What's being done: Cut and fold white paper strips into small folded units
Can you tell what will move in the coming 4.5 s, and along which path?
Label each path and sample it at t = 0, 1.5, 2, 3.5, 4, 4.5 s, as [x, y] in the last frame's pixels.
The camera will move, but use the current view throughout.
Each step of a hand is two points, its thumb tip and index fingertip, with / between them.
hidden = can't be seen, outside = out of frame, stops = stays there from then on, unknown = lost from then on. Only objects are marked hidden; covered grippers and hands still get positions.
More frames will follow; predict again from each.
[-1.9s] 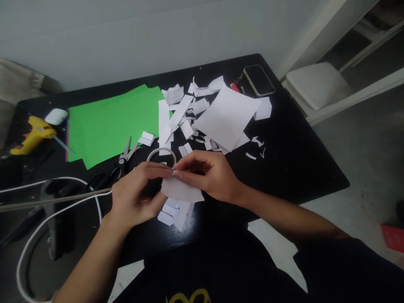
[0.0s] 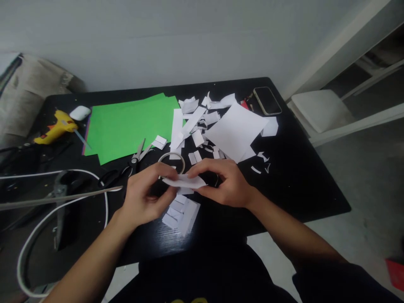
white paper piece with folded tabs: [184, 182] [184, 167] [189, 191] [184, 175] [179, 176] [185, 176]
left hand: [175, 186]/[178, 180] [182, 174]/[177, 167] [183, 180]/[178, 169] [186, 172]/[184, 176] [180, 169]/[179, 172] [185, 172]/[184, 176]
right hand: [193, 189]/[187, 179] [186, 181]/[194, 166] [192, 177]/[191, 177] [185, 173]/[188, 176] [187, 174]/[190, 178] [186, 175]/[191, 172]

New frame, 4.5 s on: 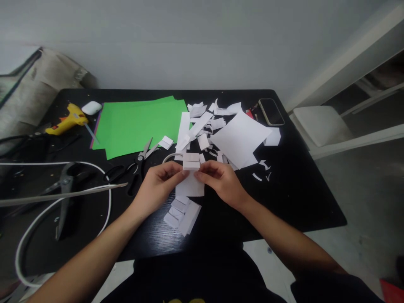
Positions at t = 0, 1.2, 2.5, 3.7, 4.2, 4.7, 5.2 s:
white paper piece with folded tabs: [191, 177] [197, 178] [201, 169] [199, 166] [196, 182] [197, 183] [196, 186]
right hand: [192, 176]/[196, 174] [196, 169]/[197, 171] [201, 164]/[201, 167] [207, 176]/[202, 165] [193, 176]/[195, 170] [200, 173]/[194, 172] [190, 178]/[196, 168]

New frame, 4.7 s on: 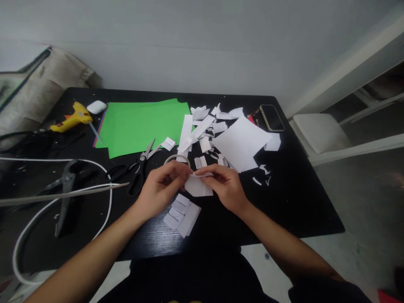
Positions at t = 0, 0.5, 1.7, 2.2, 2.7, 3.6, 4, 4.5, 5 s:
white paper piece with folded tabs: [199, 185] [197, 187] [192, 193] [192, 197] [191, 197] [193, 199] [194, 195] [193, 194] [187, 188]
left hand: [189, 174]/[192, 174] [191, 178]/[191, 176] [191, 176]/[190, 179] [193, 177]/[190, 182] [193, 175]/[189, 182] [193, 177]/[190, 183] [191, 175]/[185, 187] [192, 177]/[186, 187] [191, 173]/[185, 181]
right hand: [201, 175]/[196, 174] [192, 179]/[198, 170] [191, 182]/[193, 183] [191, 181]/[191, 186] [191, 185]/[193, 189] [191, 183]/[191, 192] [194, 180]/[195, 189] [195, 177]/[197, 186] [191, 182]/[194, 185]

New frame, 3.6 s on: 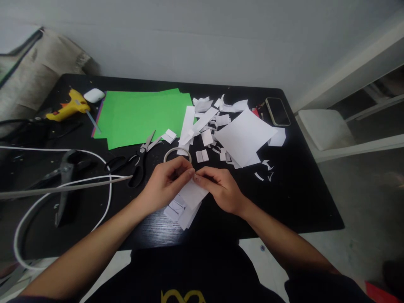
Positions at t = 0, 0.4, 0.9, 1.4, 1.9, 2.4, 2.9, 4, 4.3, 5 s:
white paper piece with folded tabs: [194, 193] [195, 189] [194, 188] [188, 181] [189, 178] [190, 180] [191, 176] [191, 171] [192, 162] [194, 167]
left hand: [194, 170]/[191, 176] [192, 168]/[186, 180] [193, 171]/[187, 181] [192, 167]/[186, 174] [192, 166]/[189, 171] [192, 170]/[193, 162] [188, 169]/[188, 167] [188, 163]/[185, 162] [193, 171]/[187, 158] [192, 170]/[191, 165]
right hand: [192, 176]/[192, 185] [195, 174]/[196, 183] [196, 170]/[198, 180] [192, 175]/[195, 178] [191, 176]/[195, 173] [195, 169]/[195, 167] [198, 170]/[197, 166] [193, 176]/[199, 171] [195, 172]/[201, 163] [197, 171]/[199, 166]

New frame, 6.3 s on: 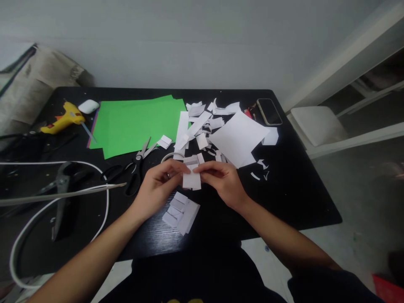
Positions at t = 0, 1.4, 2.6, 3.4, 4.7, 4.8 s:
white paper piece with folded tabs: [191, 176] [191, 168] [190, 174] [188, 168] [190, 174] [191, 173]
left hand: [185, 173]/[189, 174] [187, 173]/[186, 172] [182, 170]/[189, 167] [185, 168]/[183, 171] [183, 170]/[184, 154] [182, 167]/[183, 154]

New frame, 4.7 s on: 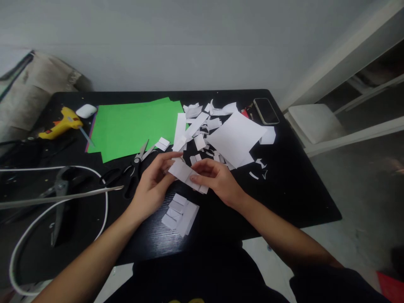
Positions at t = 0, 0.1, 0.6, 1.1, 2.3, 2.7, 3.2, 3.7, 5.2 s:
left hand: [181, 171]/[182, 156] [180, 168]/[181, 156] [185, 175]/[181, 163] [187, 174]/[186, 172] [184, 174]/[182, 173] [181, 174]/[184, 170] [184, 175]/[187, 170] [186, 175]/[182, 173] [183, 173]/[178, 173]
right hand: [189, 179]/[191, 169] [189, 177]/[192, 168] [191, 173]/[194, 159] [194, 172]/[192, 168] [196, 174]/[190, 173] [196, 173]/[191, 166] [194, 176]/[191, 167] [191, 179]/[190, 169] [190, 174]/[197, 171]

